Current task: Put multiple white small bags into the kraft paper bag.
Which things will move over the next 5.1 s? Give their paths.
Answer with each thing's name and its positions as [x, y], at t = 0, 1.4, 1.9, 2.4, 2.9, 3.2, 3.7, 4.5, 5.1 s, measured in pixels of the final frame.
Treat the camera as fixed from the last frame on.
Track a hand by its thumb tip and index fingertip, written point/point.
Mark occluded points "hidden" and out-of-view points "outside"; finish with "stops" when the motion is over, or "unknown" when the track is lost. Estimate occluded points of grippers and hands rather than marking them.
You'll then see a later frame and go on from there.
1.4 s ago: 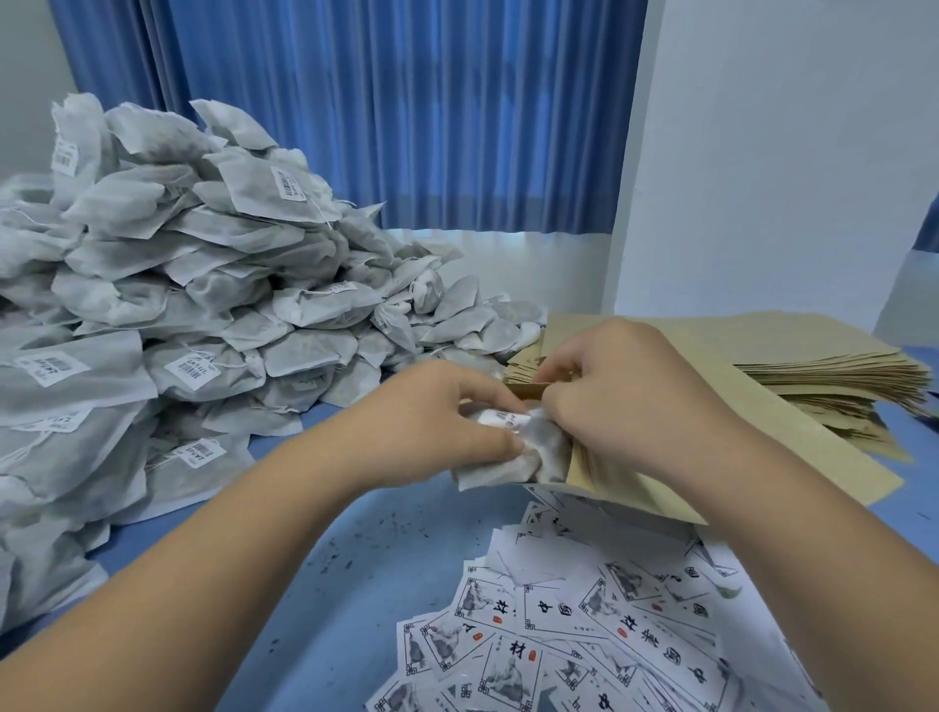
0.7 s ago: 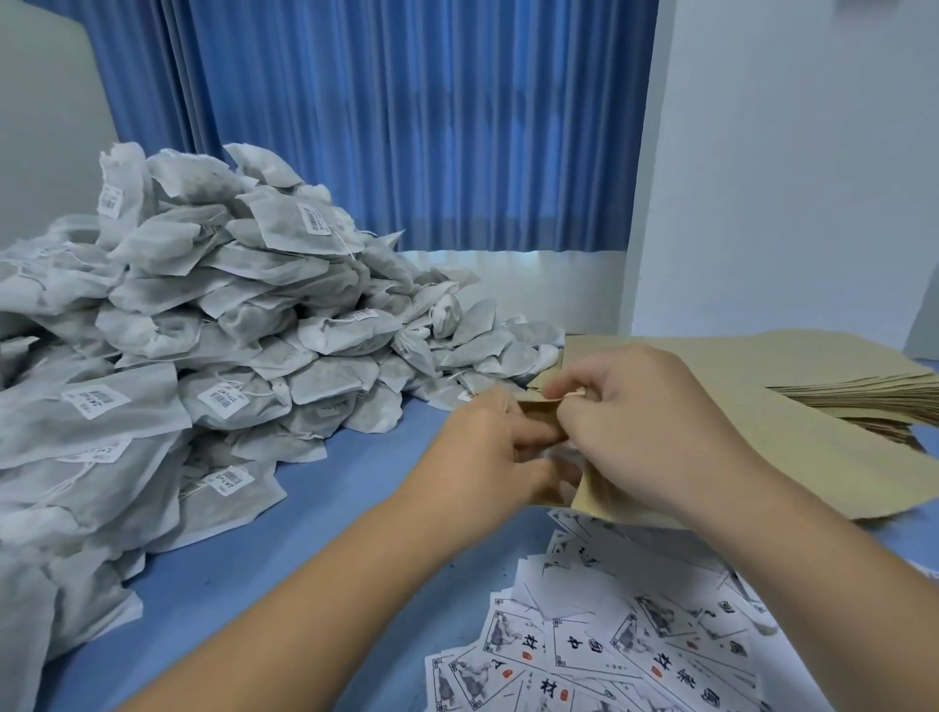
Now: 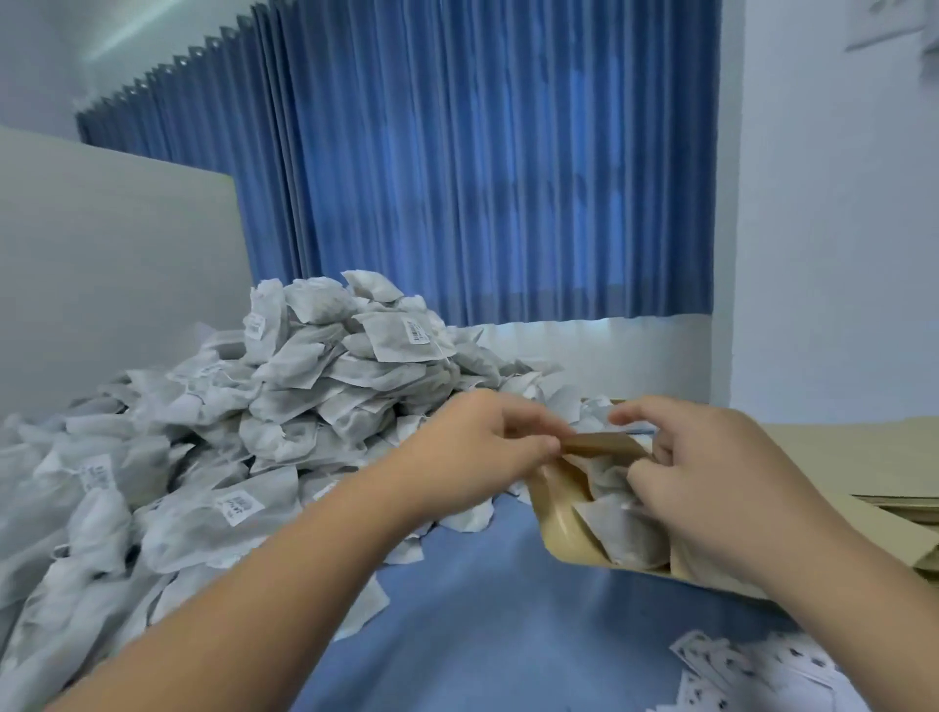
kraft paper bag: [719, 521] [670, 490] [704, 501] [732, 513] [724, 518] [721, 523] [770, 532] [812, 485] [674, 521]
bunch of small white sachets: [373, 289] [416, 306] [513, 334] [547, 639] [570, 656] [537, 579] [648, 502] [679, 529] [692, 512]
left hand: [554, 441]/[578, 438] [398, 304]/[368, 293] [478, 333]/[451, 365] [533, 641]/[474, 638] [561, 683]/[586, 579] [514, 615]/[544, 557] [627, 533]/[642, 463] [710, 555]/[700, 546] [656, 508]/[667, 506]
right hand: [643, 463]/[596, 414] [620, 466]/[593, 452] [663, 457]/[630, 442] [696, 459]/[663, 451] [687, 468]/[653, 463] [676, 481]/[642, 466] [669, 466]/[639, 450] [655, 465]/[612, 441] [631, 449]/[592, 428]

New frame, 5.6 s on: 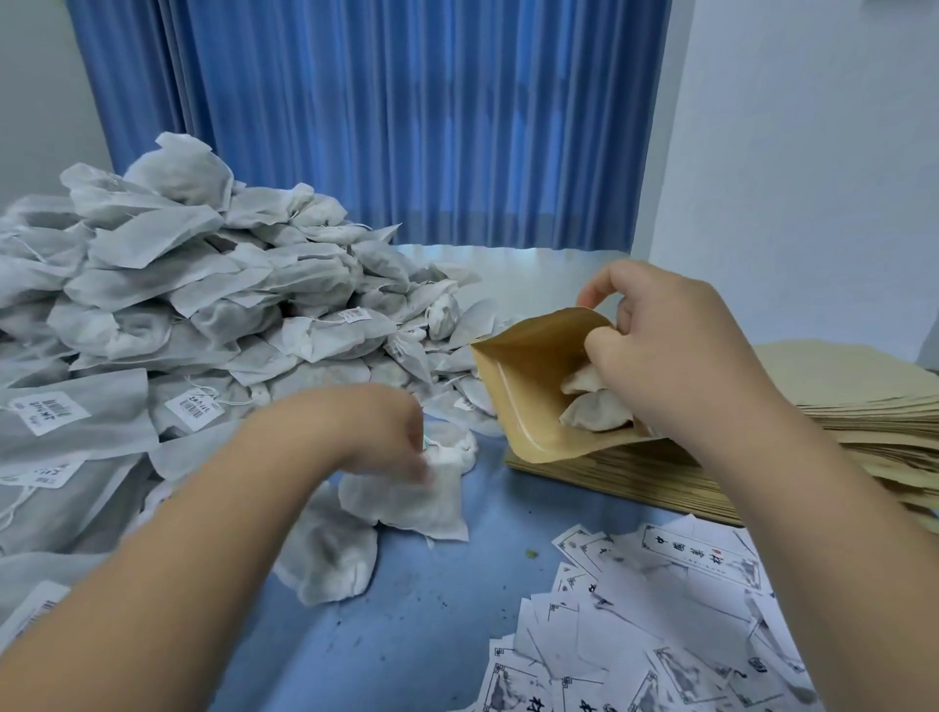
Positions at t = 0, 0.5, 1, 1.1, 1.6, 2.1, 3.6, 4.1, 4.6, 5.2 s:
kraft paper bag: [587, 389] [597, 386] [615, 396] [605, 401] [596, 404] [614, 396] [620, 423] [609, 433] [579, 417] [669, 551]
small white sachet: [408, 496] [452, 448] [571, 393] [569, 398] [571, 418] [619, 407] stops
printed paper label: hidden hidden hidden hidden hidden [643, 595] [573, 446] [543, 456] [537, 441] hidden
left hand: [428, 476]/[411, 461] [460, 471]/[462, 430] [533, 407]/[562, 351] [533, 400]/[543, 372] [546, 397]/[560, 428] [659, 593]/[655, 567] [498, 427]/[540, 438] [494, 436]/[504, 434] [538, 364]/[531, 281] [582, 581]/[648, 492]
right hand: [607, 332]/[572, 307] [619, 326]/[585, 302] [588, 319]/[557, 299] [578, 323]/[542, 298] [581, 333]/[544, 308] [631, 323]/[601, 302] [602, 336]/[551, 306] [581, 346]/[518, 315] [587, 325]/[565, 274] [775, 636]/[733, 588]

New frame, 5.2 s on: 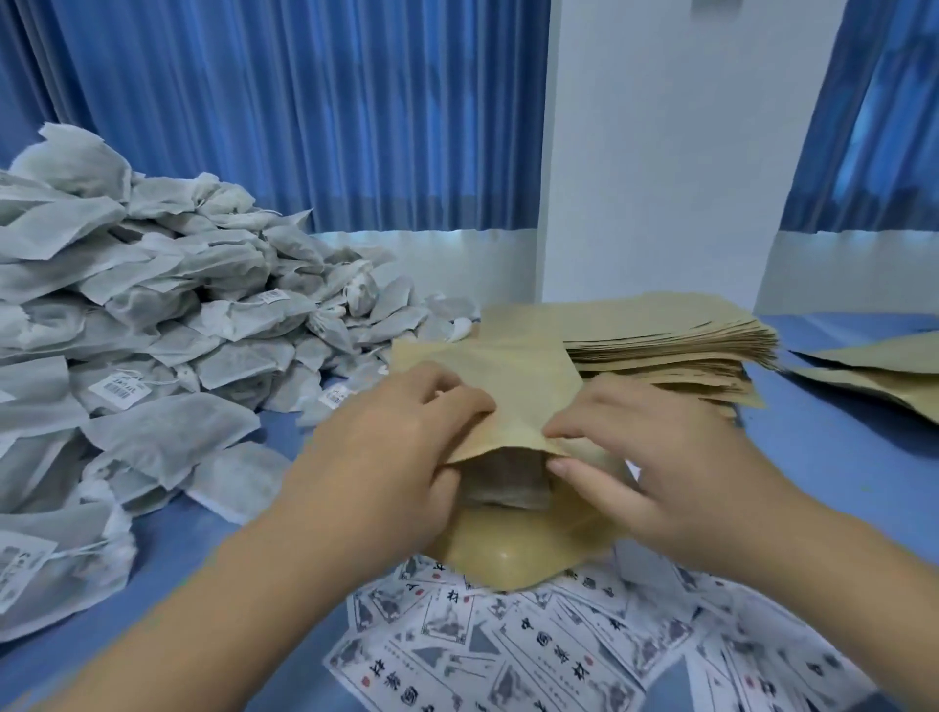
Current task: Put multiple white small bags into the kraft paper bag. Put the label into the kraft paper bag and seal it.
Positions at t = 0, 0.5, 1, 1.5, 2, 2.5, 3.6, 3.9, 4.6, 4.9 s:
kraft paper bag: [506, 426] [515, 442] [497, 488] [503, 495] [500, 500] [525, 446] [556, 461] [556, 465] stops
left hand: [451, 456]/[498, 393] [472, 516]/[496, 502] [496, 597]/[503, 556] [506, 560]/[521, 549] [499, 646]/[488, 638] [452, 547]/[486, 488] [453, 519]/[441, 529] [467, 529]/[461, 543] [469, 587]/[487, 580] [525, 575]/[518, 583]
right hand: [557, 457]/[548, 444] [566, 481]/[555, 488] [610, 623]/[551, 581] [587, 658]/[546, 607] [623, 658]/[570, 633] [661, 529]/[640, 511] [707, 507]/[679, 505] [709, 510]/[680, 518] [674, 538]/[650, 541] [660, 544]/[639, 552]

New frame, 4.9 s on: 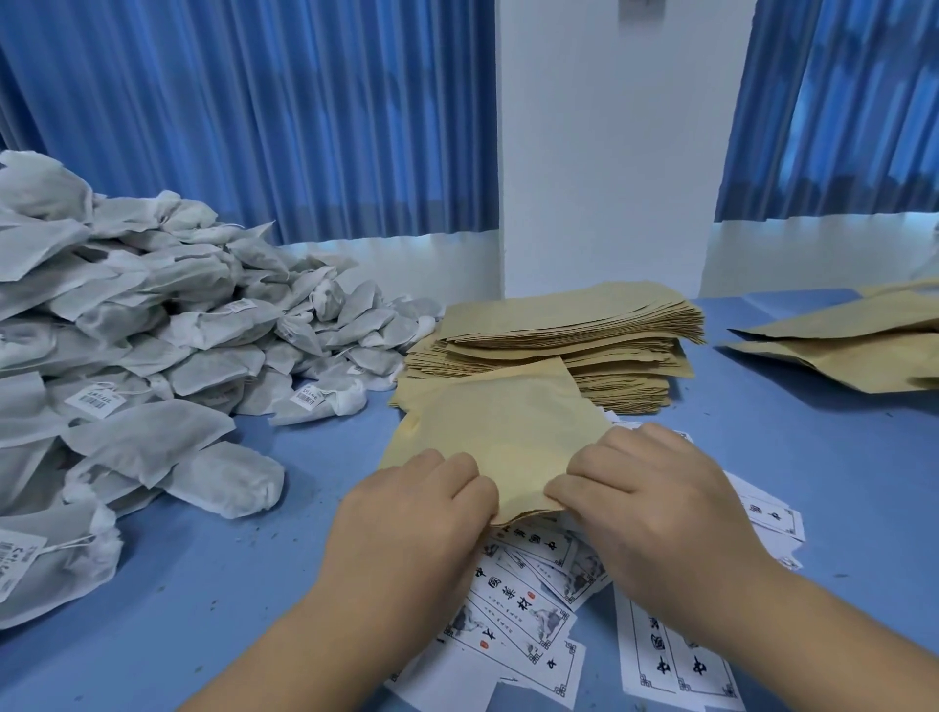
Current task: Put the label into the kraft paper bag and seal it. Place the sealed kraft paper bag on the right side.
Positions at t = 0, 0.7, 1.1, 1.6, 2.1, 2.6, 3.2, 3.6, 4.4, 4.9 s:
kraft paper bag: [496, 437] [484, 437] [483, 438] [531, 426] [684, 366] outside outside outside outside hidden
left hand: [466, 519]/[464, 529] [486, 530]/[473, 538] [477, 517]/[468, 527] [467, 494]/[486, 484] [519, 419]/[501, 382] [929, 416]/[937, 419] outside outside [398, 414]/[411, 406] [396, 419]/[413, 415]
right hand: [585, 490]/[565, 496] [565, 493]/[541, 512] [520, 513]/[526, 507] [581, 461]/[539, 429] [744, 423]/[722, 384] outside outside outside [546, 368]/[543, 332] [484, 356]/[488, 332]

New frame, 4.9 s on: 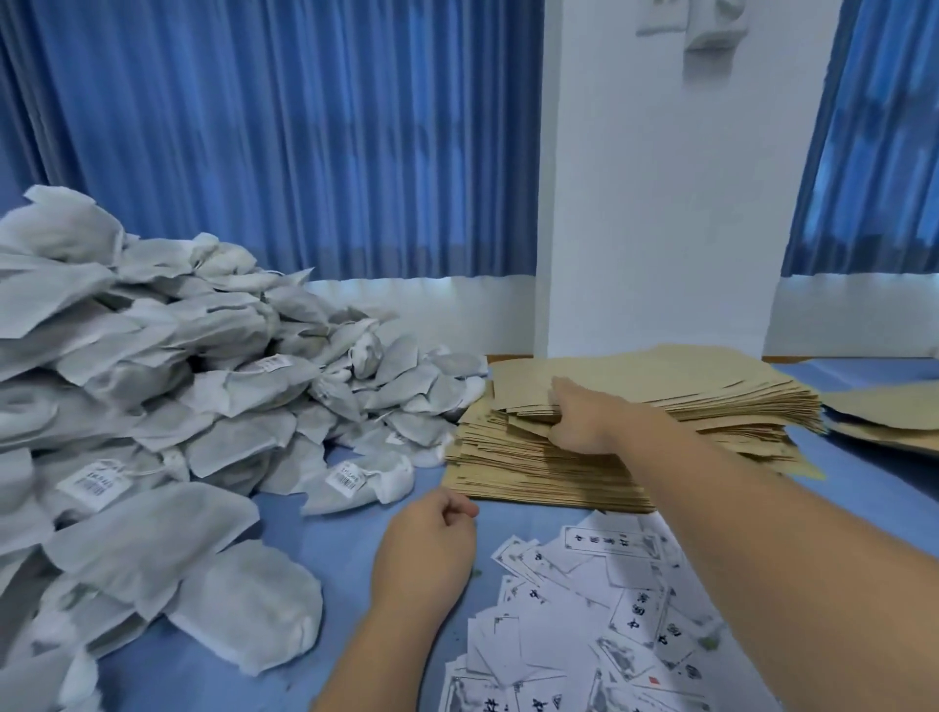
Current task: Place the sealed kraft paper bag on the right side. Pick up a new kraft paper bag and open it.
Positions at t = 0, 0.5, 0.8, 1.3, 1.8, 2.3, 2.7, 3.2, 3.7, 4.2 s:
kraft paper bag: [638, 377] [633, 389] [589, 418] [586, 474] [613, 475] [647, 555] [713, 549] [752, 605] [771, 631] [775, 629]
left hand: [456, 516]/[479, 514] [457, 515]/[479, 512] [457, 475]/[465, 465] [485, 512]/[494, 505] [534, 509]/[541, 499] [448, 457]/[472, 468] [523, 507]/[533, 503] [565, 502]/[586, 511] [598, 512]/[628, 516] [581, 569]/[615, 583]
right hand: [553, 434]/[553, 402] [586, 415]/[567, 418] [671, 438]/[643, 429] [709, 478]/[678, 459] [711, 443]/[709, 455] [652, 432]/[655, 422] [654, 413]/[649, 411] [543, 472]/[574, 523] [585, 496]/[604, 527] [602, 520]/[628, 549]

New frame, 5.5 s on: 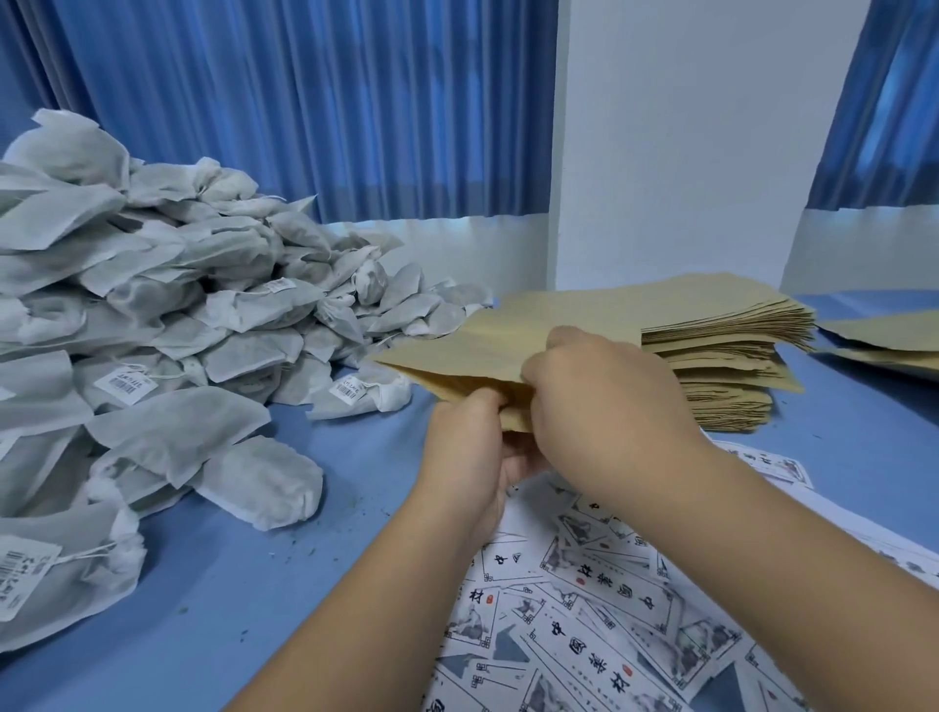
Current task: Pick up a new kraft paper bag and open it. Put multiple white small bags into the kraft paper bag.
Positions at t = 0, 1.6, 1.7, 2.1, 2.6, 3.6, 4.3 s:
kraft paper bag: [528, 345] [619, 315] [554, 344] [551, 350] [566, 341] [588, 338] [595, 331]
bunch of small white sachets: [260, 482] [260, 482] [260, 482] [260, 482] [247, 467] [268, 510] [318, 469]
right hand: [544, 385]/[539, 389] [508, 348]/[473, 321] [521, 289]/[482, 285] [513, 313]/[483, 311] [511, 323]/[477, 319] [518, 327]/[488, 320] [527, 323]/[496, 316]

